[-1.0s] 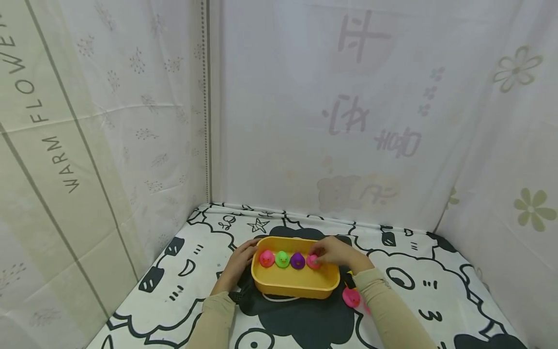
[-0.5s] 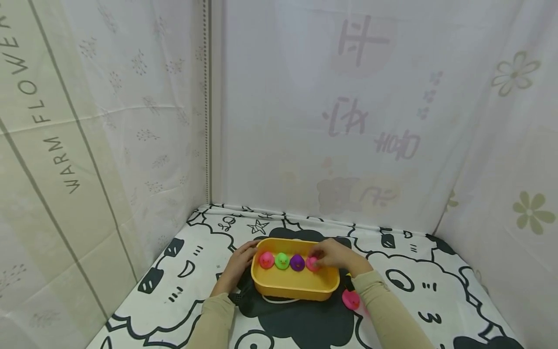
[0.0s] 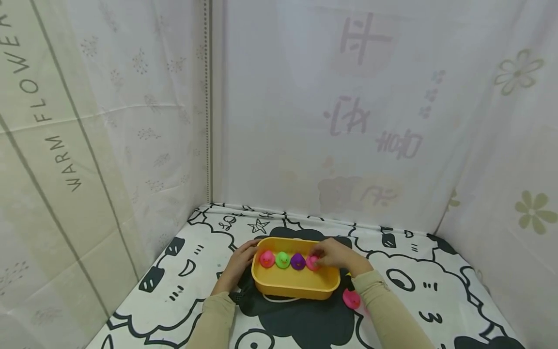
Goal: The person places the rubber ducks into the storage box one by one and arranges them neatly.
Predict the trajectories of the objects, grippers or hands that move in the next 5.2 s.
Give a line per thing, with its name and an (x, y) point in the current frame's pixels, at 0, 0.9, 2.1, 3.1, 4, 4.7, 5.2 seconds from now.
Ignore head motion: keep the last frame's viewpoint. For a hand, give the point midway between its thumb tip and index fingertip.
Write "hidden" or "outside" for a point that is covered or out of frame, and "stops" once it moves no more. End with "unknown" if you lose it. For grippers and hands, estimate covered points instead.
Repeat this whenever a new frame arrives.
right hand: (305, 263) (306, 255) (346, 272) (346, 283) stops

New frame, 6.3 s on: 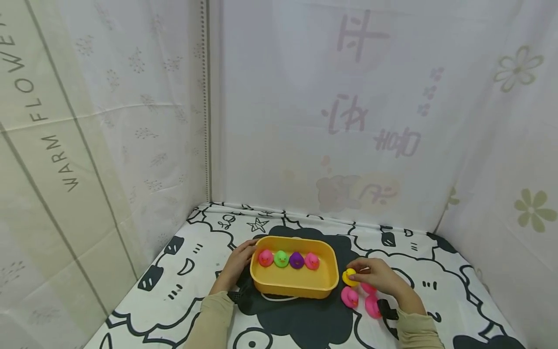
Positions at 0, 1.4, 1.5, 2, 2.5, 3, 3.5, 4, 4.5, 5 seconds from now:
yellow rubber duck: (350, 277) (314, 254) (308, 255) (276, 264) (268, 273) stops
right hand: (342, 275) (305, 254) (298, 255) (267, 264) (259, 274) (256, 274) (258, 269) (268, 267) (282, 266) (301, 261)

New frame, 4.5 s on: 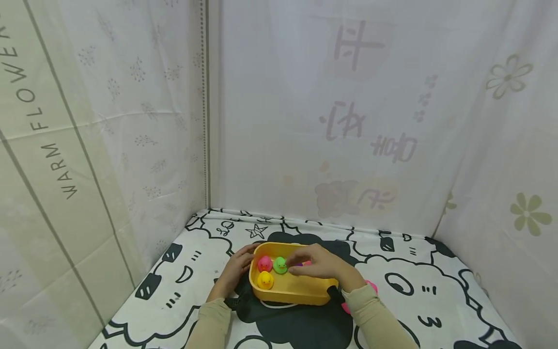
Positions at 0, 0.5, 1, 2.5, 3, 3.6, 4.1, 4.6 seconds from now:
right hand: (281, 271) (301, 266) (310, 270) (362, 285) (362, 287) (361, 289) (360, 287) (361, 279)

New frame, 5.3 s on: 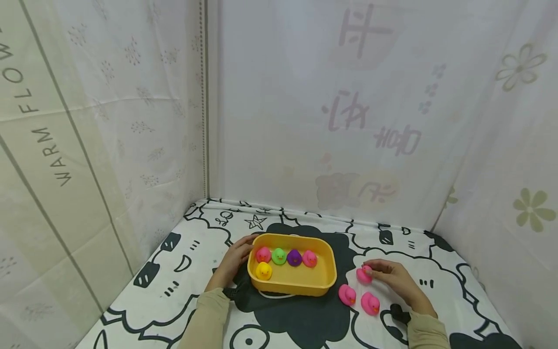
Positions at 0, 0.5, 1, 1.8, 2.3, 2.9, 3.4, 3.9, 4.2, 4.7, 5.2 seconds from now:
pink rubber duck: (364, 274) (362, 269) (358, 256) (317, 252) (293, 266) (283, 274) (278, 273) stops
right hand: (360, 269) (358, 266) (352, 254) (309, 251) (283, 265) (273, 275) (268, 275) (271, 265) (276, 263) (293, 265) (309, 261)

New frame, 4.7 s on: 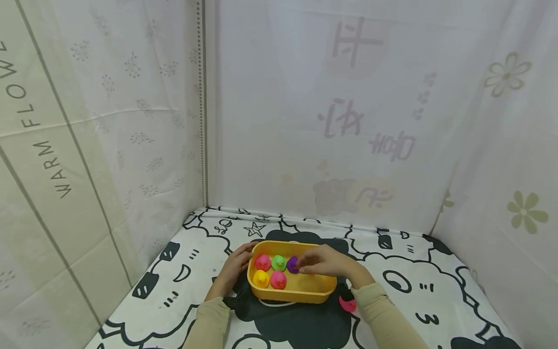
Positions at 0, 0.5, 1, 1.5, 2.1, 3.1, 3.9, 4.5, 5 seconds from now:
pink rubber duck: (347, 303) (347, 303) (347, 303) (347, 303) (348, 298) (350, 285) (349, 283) (350, 282) (345, 270)
right hand: (293, 271) (309, 267) (322, 267) (334, 272) (340, 295) (342, 286) (343, 281) (343, 280) (340, 268)

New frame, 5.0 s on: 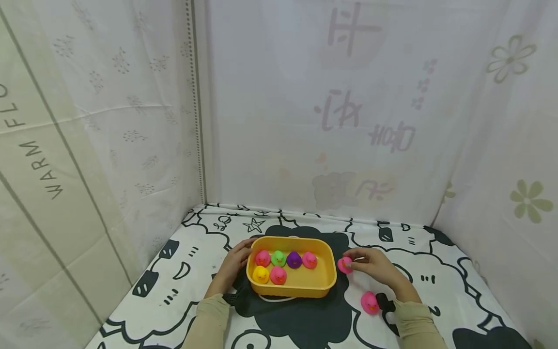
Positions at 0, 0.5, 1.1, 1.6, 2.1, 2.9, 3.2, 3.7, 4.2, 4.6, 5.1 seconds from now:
pink rubber duck: (345, 265) (341, 255) (333, 252) (319, 259) (308, 266) (301, 277) (300, 278) (297, 279) stops
right hand: (340, 263) (334, 252) (325, 251) (311, 258) (300, 264) (293, 275) (292, 277) (291, 279) (291, 281) (290, 279) (294, 269)

